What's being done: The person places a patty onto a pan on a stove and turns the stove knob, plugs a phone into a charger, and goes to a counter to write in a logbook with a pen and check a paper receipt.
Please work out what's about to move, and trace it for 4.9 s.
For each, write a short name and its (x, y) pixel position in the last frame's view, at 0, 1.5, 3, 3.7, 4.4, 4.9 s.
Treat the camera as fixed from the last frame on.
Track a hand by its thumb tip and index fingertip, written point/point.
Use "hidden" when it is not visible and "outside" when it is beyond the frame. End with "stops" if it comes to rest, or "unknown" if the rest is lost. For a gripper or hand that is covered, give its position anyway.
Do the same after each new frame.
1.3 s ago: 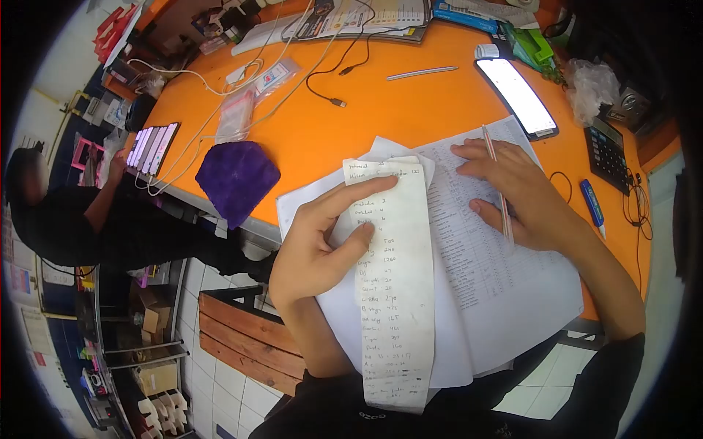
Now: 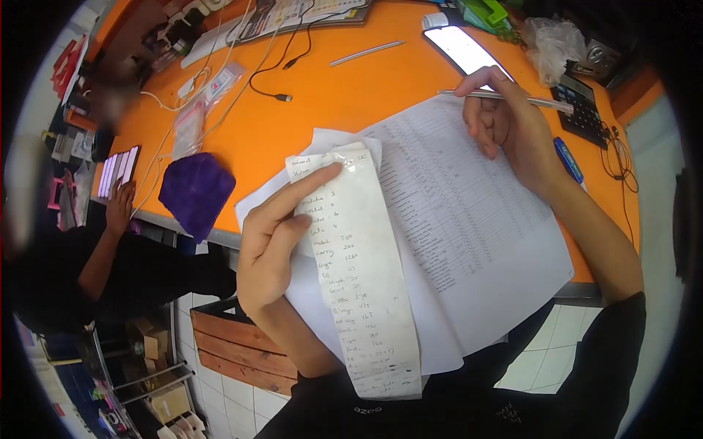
long handwritten paper receipt: (360, 269) (364, 300) (363, 293) (361, 292) (361, 293) (365, 297)
clear ballpoint pen: (507, 98) (464, 188) (453, 175) stops
left hand: (302, 230)/(334, 174) (312, 221)/(335, 169) (319, 221)/(333, 168) stops
right hand: (497, 71)/(463, 101) (443, 178)/(437, 166) (440, 176)/(431, 162) unknown

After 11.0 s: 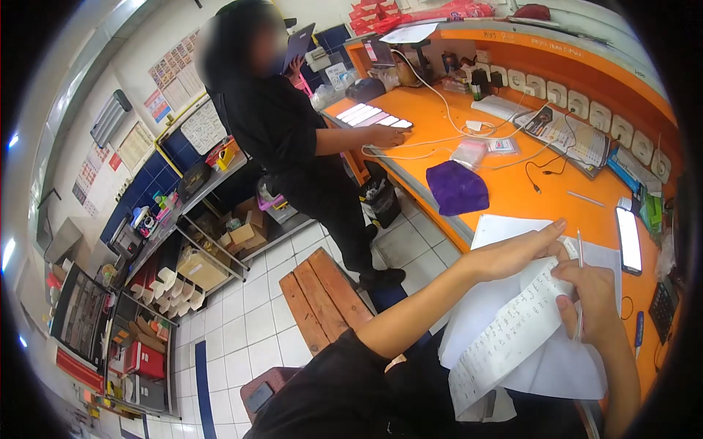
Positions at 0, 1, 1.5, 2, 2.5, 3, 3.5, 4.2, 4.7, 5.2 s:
long handwritten paper receipt: (514, 327) (517, 328) (515, 334) (526, 318) (542, 308) (547, 302) (547, 298) (536, 279) stops
clear ballpoint pen: (580, 283) (622, 241) (575, 281) (593, 270) (617, 262) (653, 238) (626, 261) (626, 264) (632, 254) (629, 254)
left hand: (560, 219)/(564, 274) (553, 238)/(549, 285) (555, 262)/(552, 284) (550, 247)/(550, 277) (546, 272)/(554, 273) (548, 276)/(559, 249) (548, 272)/(551, 241) (537, 249)/(543, 238) (536, 249)/(541, 234) (538, 264)/(546, 230)
right hand: (559, 301)/(565, 279) (594, 239)/(600, 203) (560, 285)/(563, 261) (571, 278)/(575, 254) (610, 244)/(596, 243) (649, 220)/(638, 222) (612, 243)/(612, 245) stops

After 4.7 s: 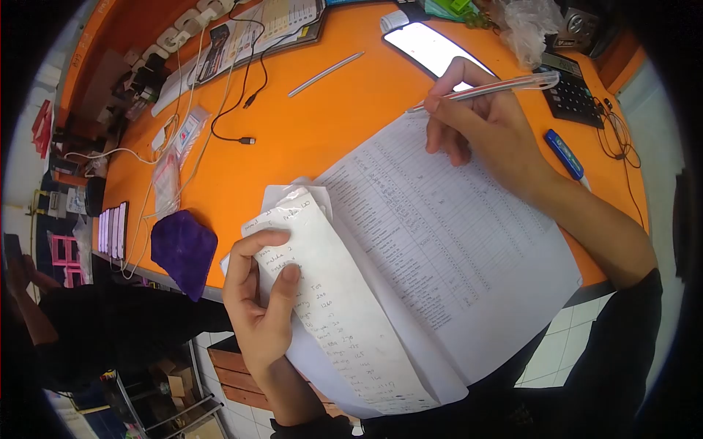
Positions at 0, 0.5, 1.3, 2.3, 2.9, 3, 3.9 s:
long handwritten paper receipt: (338, 305) (339, 307) (338, 316) (329, 316) (331, 320) (331, 321) (334, 326)
clear ballpoint pen: (483, 90) (476, 96) (481, 96) (480, 97) (438, 233) (434, 229) (480, 106)
left hand: (296, 266)/(280, 236) (319, 278)/(281, 223) (307, 267)/(229, 198) (276, 270)/(221, 203) (270, 271)/(227, 201) (270, 271)/(226, 201) (276, 280)/(229, 207)
right hand: (432, 102)/(434, 105) (428, 107)/(429, 111) (431, 103)/(429, 107) (435, 97)/(428, 97) (405, 204)/(394, 207) (401, 217)/(391, 220) (425, 108)/(408, 109)

